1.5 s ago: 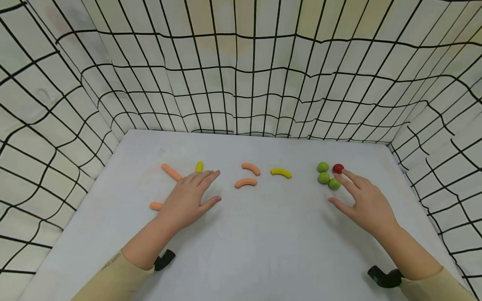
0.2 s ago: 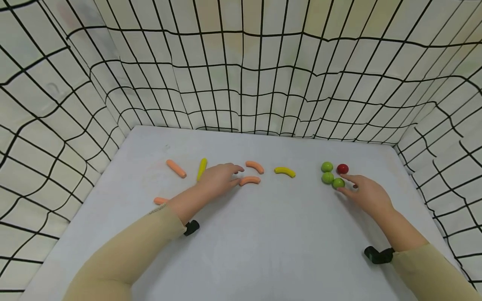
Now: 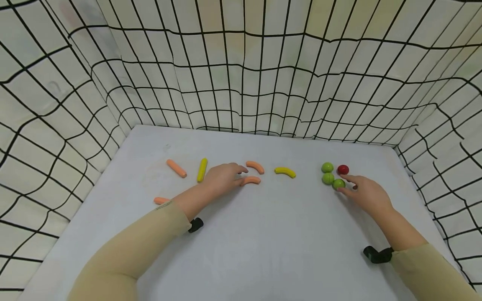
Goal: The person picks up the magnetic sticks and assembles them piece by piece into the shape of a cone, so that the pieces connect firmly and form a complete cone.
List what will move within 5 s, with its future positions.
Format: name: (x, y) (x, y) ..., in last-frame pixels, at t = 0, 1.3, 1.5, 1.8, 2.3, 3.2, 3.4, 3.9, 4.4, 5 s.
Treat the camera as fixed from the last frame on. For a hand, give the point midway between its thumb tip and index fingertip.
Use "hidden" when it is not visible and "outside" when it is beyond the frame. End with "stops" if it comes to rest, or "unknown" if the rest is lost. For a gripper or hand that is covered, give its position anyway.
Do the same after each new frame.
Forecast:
curved pink magnetic stick: (250, 179) (252, 180) (253, 180) (252, 181) (252, 181) (257, 183) (257, 183) (260, 186) (261, 188) (260, 190)
green magnetic ball: (339, 185) (340, 184) (341, 185) (340, 185) (320, 185) (283, 187) (278, 188) (273, 188) stops
left hand: (238, 177) (247, 181) (246, 181) (246, 181) (247, 182) (252, 184) (253, 184) (254, 185) (256, 187) (255, 189)
right hand: (329, 183) (330, 185) (330, 185) (329, 186) (309, 187) (272, 188) (267, 188) (263, 188) stops

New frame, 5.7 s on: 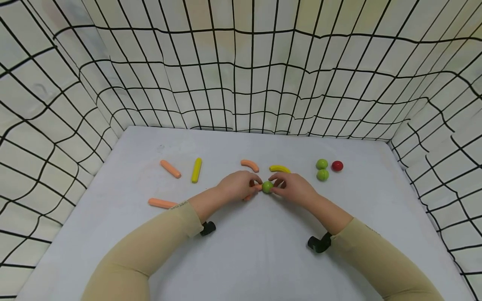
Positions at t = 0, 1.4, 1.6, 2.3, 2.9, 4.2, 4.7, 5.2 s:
curved pink magnetic stick: (256, 189) (251, 205) stops
curved yellow magnetic stick: (280, 168) (280, 168) (280, 168) (280, 168) (280, 168) (279, 184) stops
right hand: (260, 186) (267, 180) (273, 175) (271, 169) (269, 169) (270, 184) stops

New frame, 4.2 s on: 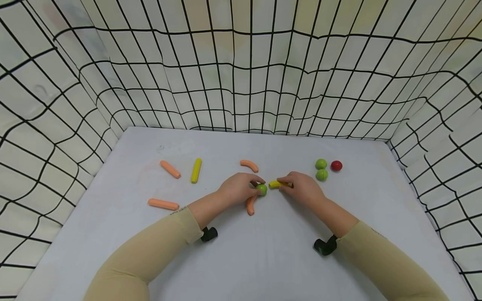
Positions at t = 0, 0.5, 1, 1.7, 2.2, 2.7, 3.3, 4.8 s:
curved pink magnetic stick: (250, 205) (250, 205) (252, 206) (252, 206) (252, 211) (253, 215) (253, 217) (255, 219)
green magnetic ball: (262, 190) (262, 190) (262, 190) (262, 191) (259, 193) (256, 196) (255, 198) (254, 202)
curved yellow magnetic stick: (279, 184) (276, 184) (275, 185) (276, 186) (271, 185) (266, 185) (265, 186) (262, 186)
left hand: (254, 188) (254, 188) (255, 188) (255, 189) (251, 191) (247, 195) (247, 195) (249, 190)
right hand: (269, 184) (267, 185) (266, 185) (269, 188) (264, 186) (259, 186) (260, 186) (263, 183)

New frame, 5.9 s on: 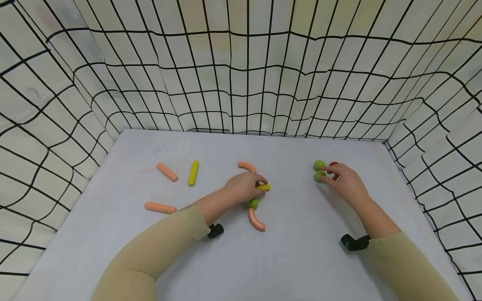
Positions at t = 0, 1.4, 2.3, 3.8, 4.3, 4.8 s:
curved pink magnetic stick: (255, 221) (255, 221) (255, 221) (255, 226) (256, 230) (256, 232)
green magnetic ball: (253, 203) (253, 203) (253, 203) (251, 207) (248, 212) (245, 216)
curved yellow magnetic stick: (261, 187) (261, 188) (261, 188) (259, 190) (252, 193) (247, 195)
green magnetic ball: (319, 176) (319, 178) (291, 185) (272, 189) (265, 189) (259, 190)
left hand: (256, 188) (256, 189) (255, 189) (252, 189) (246, 192) (241, 195)
right hand: (310, 175) (309, 179) (281, 186) (262, 190) (255, 189) (250, 190)

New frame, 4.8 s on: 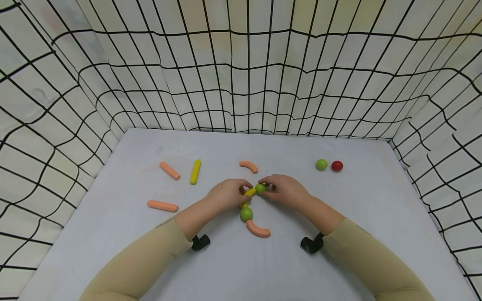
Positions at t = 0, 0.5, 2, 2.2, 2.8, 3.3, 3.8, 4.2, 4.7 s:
curved pink magnetic stick: (250, 165) (250, 165) (249, 164) (250, 164) (256, 166) (272, 172) (275, 173) (273, 176) (276, 183)
left hand: (242, 193) (241, 194) (247, 190) stops
right hand: (252, 189) (252, 189) (243, 166) (243, 167) (249, 168) (266, 174) (267, 174) (265, 176) (268, 184)

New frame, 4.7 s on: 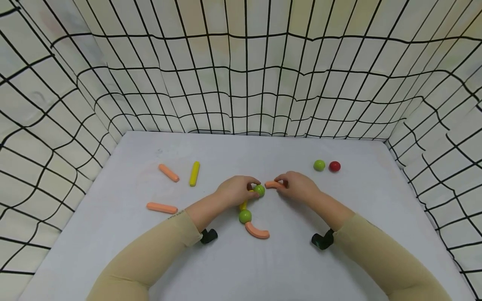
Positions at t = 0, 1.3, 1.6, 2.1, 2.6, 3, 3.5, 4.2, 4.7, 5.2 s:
curved pink magnetic stick: (256, 232) (261, 231) (265, 230) (272, 229) stops
green magnetic ball: (246, 217) (248, 217) (251, 217) (256, 220) stops
curved pink magnetic stick: (275, 184) (271, 184) (269, 182) (265, 182) (266, 182) stops
left hand: (250, 191) (248, 189) (247, 188) (245, 190) (245, 186) (250, 182) (255, 181) (257, 180) stops
right hand: (266, 185) (264, 185) (260, 182) (257, 182) (259, 181) (269, 177) (296, 167) (311, 165) (309, 165) (304, 170)

